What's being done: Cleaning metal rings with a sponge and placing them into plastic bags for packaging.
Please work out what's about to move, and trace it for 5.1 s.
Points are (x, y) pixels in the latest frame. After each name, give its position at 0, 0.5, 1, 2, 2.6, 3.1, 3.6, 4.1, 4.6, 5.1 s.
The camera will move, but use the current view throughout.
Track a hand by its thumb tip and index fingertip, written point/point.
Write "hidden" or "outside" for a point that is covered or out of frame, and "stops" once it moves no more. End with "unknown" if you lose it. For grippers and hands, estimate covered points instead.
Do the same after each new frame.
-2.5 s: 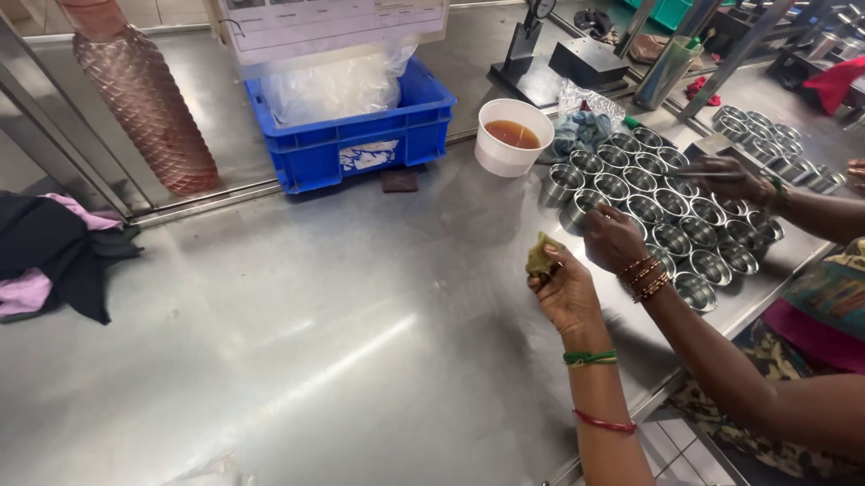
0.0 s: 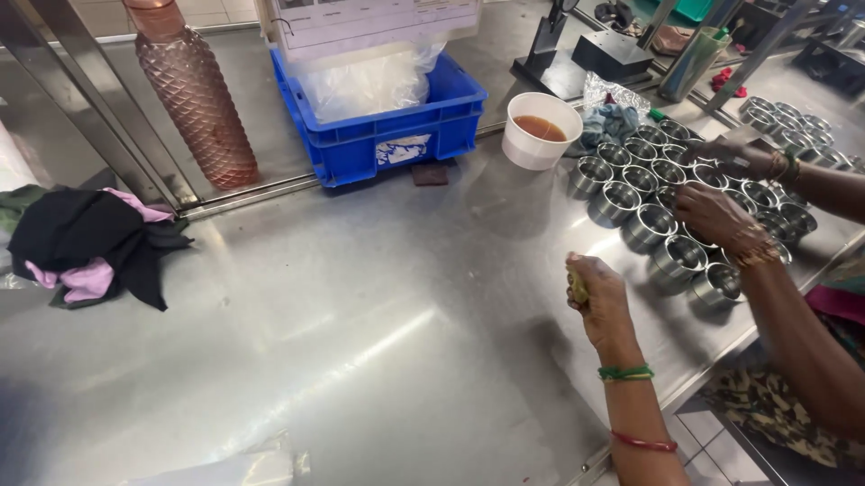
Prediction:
yellow sponge: (577, 286) (573, 295) (618, 300) (437, 420) (535, 373) (504, 387) (510, 375) (540, 379) (458, 404) (576, 376)
steel ring: hidden hidden hidden (418, 435) (328, 327) (235, 270) stops
steel ring: hidden hidden (464, 323) (464, 323) (464, 323) (472, 374) (416, 357) (333, 257) stops
steel ring: hidden hidden (479, 277) (479, 277) (479, 277) (479, 277) (479, 277) (478, 310) (464, 399) (368, 299)
right hand: (574, 261)/(578, 269) (570, 269)/(567, 269) (626, 302)/(630, 278) (444, 429)/(436, 357) (543, 380)/(548, 337) (498, 406)/(503, 342) (528, 376)/(528, 328) (551, 377)/(579, 326) (493, 401)/(484, 333) (586, 376)/(590, 355)

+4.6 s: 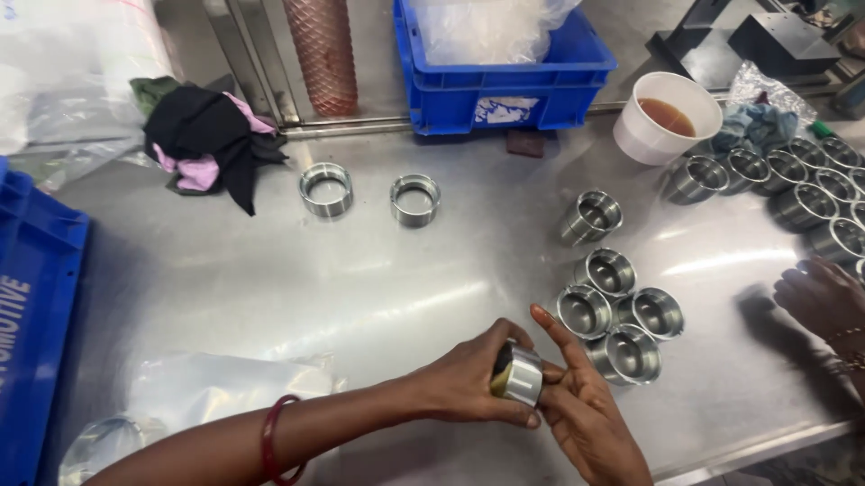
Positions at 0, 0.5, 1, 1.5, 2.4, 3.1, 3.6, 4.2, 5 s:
yellow sponge: (503, 379) (634, 390) (539, 401) (641, 434) (657, 429) (610, 436) (659, 423) (612, 397) (614, 396)
steel ring: (415, 200) (415, 200) (415, 200) (415, 200) (415, 200) (415, 200) (415, 200) (372, 190) (345, 171)
steel ring: (518, 374) (441, 255) (441, 255) (441, 255) (441, 255) (441, 255) (441, 255) (347, 250) (288, 252)
steel ring: (582, 312) (591, 325) (561, 403) (511, 265) (511, 265) (511, 265) (511, 265) (393, 230) (338, 226)
steel ring: (608, 273) (608, 273) (608, 273) (613, 298) (526, 371) (487, 326) (487, 326) (393, 273) (346, 275)
steel ring: (629, 354) (629, 354) (629, 354) (629, 354) (629, 354) (634, 439) (597, 303) (449, 205) (380, 199)
steel ring: (593, 216) (593, 216) (593, 216) (593, 216) (593, 216) (593, 216) (593, 216) (593, 216) (587, 280)
left hand: (525, 429)/(528, 348) (572, 362)/(592, 291) (550, 445)/(568, 358) (587, 308)/(617, 272) (514, 405)/(540, 355) (620, 480)/(631, 393) (603, 332)/(609, 284) (469, 210)/(441, 177) (578, 310)/(586, 257)
right hand: (540, 387)/(546, 319) (646, 393)/(656, 374) (584, 411)/(595, 335) (658, 441)/(656, 413) (683, 447)/(696, 404) (666, 459)/(684, 381) (691, 432)/(712, 398) (629, 404)/(625, 378) (625, 411)/(646, 377)

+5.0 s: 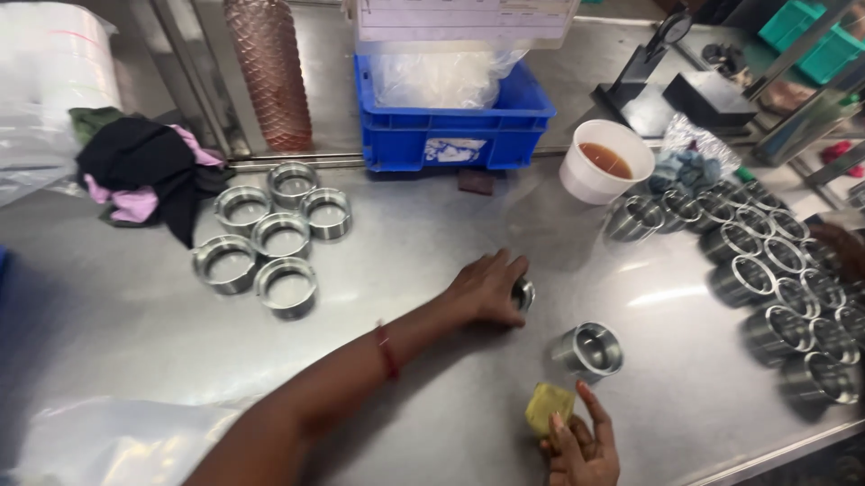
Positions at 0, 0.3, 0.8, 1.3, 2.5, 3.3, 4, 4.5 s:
yellow sponge: (549, 408) (466, 408) (484, 429) outside (573, 445) (600, 402) (457, 447) (457, 441)
steel ring: (519, 293) (436, 411) (421, 426) (334, 261) stops
steel ring: (589, 351) (589, 351) (589, 351) (577, 367) (403, 292) stops
steel ring: hidden hidden hidden (603, 350) (603, 350) (445, 414) (373, 462) (373, 462)
left hand: (515, 323)/(525, 272) (466, 379)/(446, 382) (435, 462)/(444, 380) (577, 395)/(587, 315) (527, 337)/(540, 303) (441, 445)/(456, 379) (446, 420)/(447, 426) (446, 420)/(444, 416)
right hand: (557, 422)/(579, 389) (458, 420)/(488, 354) (494, 441)/(503, 381) (608, 473)/(635, 443) (590, 452)/(578, 428) (599, 416)/(598, 394) (464, 481)/(460, 468) (474, 466)/(472, 452)

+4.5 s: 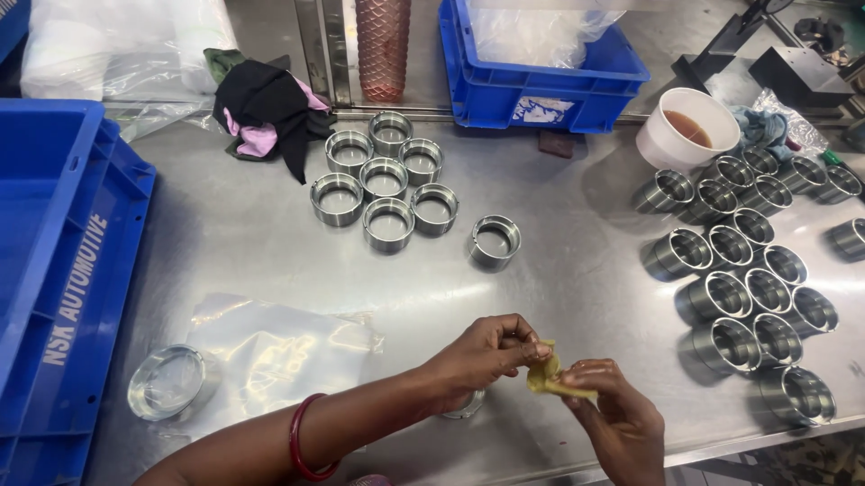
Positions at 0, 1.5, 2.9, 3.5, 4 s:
yellow sponge: (551, 374) (550, 335) hidden (587, 374) (642, 323)
steel ring: (495, 242) (495, 242) (495, 242) (495, 242) (472, 197)
steel ring: (464, 402) (464, 402) (491, 418) (527, 338) (521, 216)
left hand: (546, 352)/(538, 353) (337, 153)/(315, 136) (518, 410)/(492, 393) (509, 366)/(547, 324) (537, 243)/(531, 196)
right hand: (565, 398)/(565, 385) (525, 313)/(524, 309) (504, 449)/(506, 374) (606, 381)/(622, 336) (656, 317)/(651, 298)

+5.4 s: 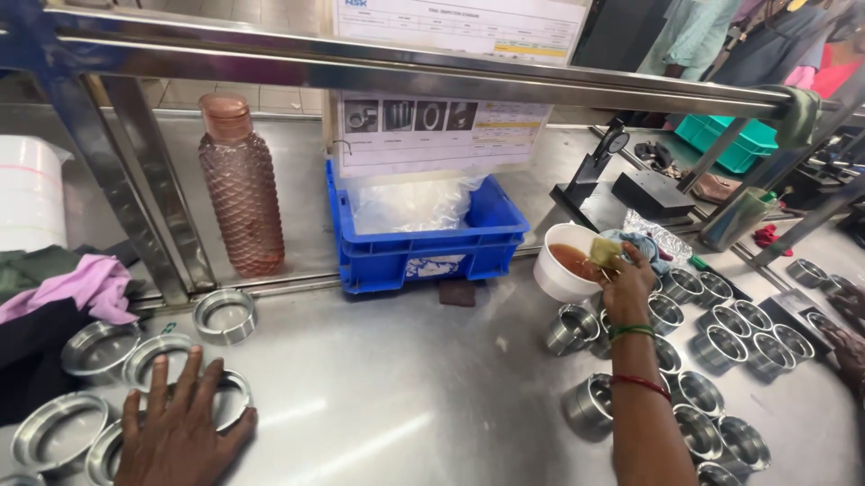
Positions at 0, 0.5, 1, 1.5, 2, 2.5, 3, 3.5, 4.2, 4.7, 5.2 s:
yellow sponge: (605, 252) outside outside outside outside outside outside outside outside outside outside
steel ring: (116, 454) (86, 484) stops
steel ring: (220, 402) (175, 419) stops
steel ring: (595, 404) (595, 404) (595, 404) (595, 404) (441, 479) outside outside outside (245, 423) stops
steel ring: (636, 389) (636, 389) (636, 389) (627, 372) (504, 479) outside outside outside outside outside outside
steel ring: (640, 465) (640, 465) (636, 450) (632, 438) outside outside stops
steel ring: (650, 361) (650, 361) (650, 361) (646, 350) (532, 434) outside stops
steel ring: (685, 437) (685, 437) (685, 437) (677, 420) outside outside stops
steel ring: (690, 400) (690, 400) (690, 400) (685, 384) (574, 481) outside stops
left hand: (251, 413)/(209, 362) (359, 437)/(359, 384) (657, 447)/(685, 399) (663, 431)/(662, 383) outside/(558, 474) outside/(410, 484) outside outside/(310, 450) outside outside outside
right hand: (614, 257)/(625, 245) outside outside outside outside outside outside outside outside outside outside

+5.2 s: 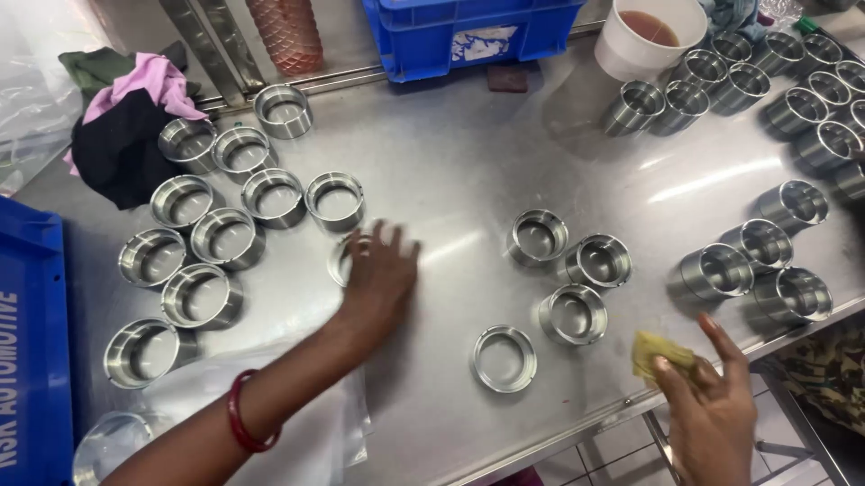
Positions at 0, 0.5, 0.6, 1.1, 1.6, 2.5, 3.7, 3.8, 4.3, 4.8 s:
yellow sponge: (660, 356) (513, 355) (502, 373) (640, 349) (676, 330) (534, 328) (712, 378) (671, 381) (538, 362) (695, 361)
steel ring: (354, 261) (334, 248) stops
steel ring: (504, 359) (536, 366) (531, 371) (413, 201) (372, 165) stops
steel ring: (538, 236) (538, 236) (538, 236) (538, 236) (478, 300) (422, 320) (392, 227) stops
steel ring: (574, 315) (574, 315) (574, 315) (574, 315) (574, 315) (574, 315) (581, 317) (582, 319) (563, 358) (445, 203)
left hand: (413, 302)/(421, 262) (551, 349)/(534, 353) (540, 410)/(526, 328) (445, 223)/(469, 192) (475, 332)/(494, 277) (456, 326)/(432, 284) (573, 355)/(589, 272) (582, 356)/(596, 280) (578, 404)/(563, 316) (583, 297)/(606, 233)
right hand: (666, 365)/(705, 323) (545, 380)/(549, 305) (551, 379)/(545, 306) (667, 364)/(663, 346) (712, 346)/(699, 339) (540, 308)/(547, 275) (732, 385)/(769, 348) (689, 386)/(724, 348) (586, 364)/(585, 292) (705, 371)/(741, 337)

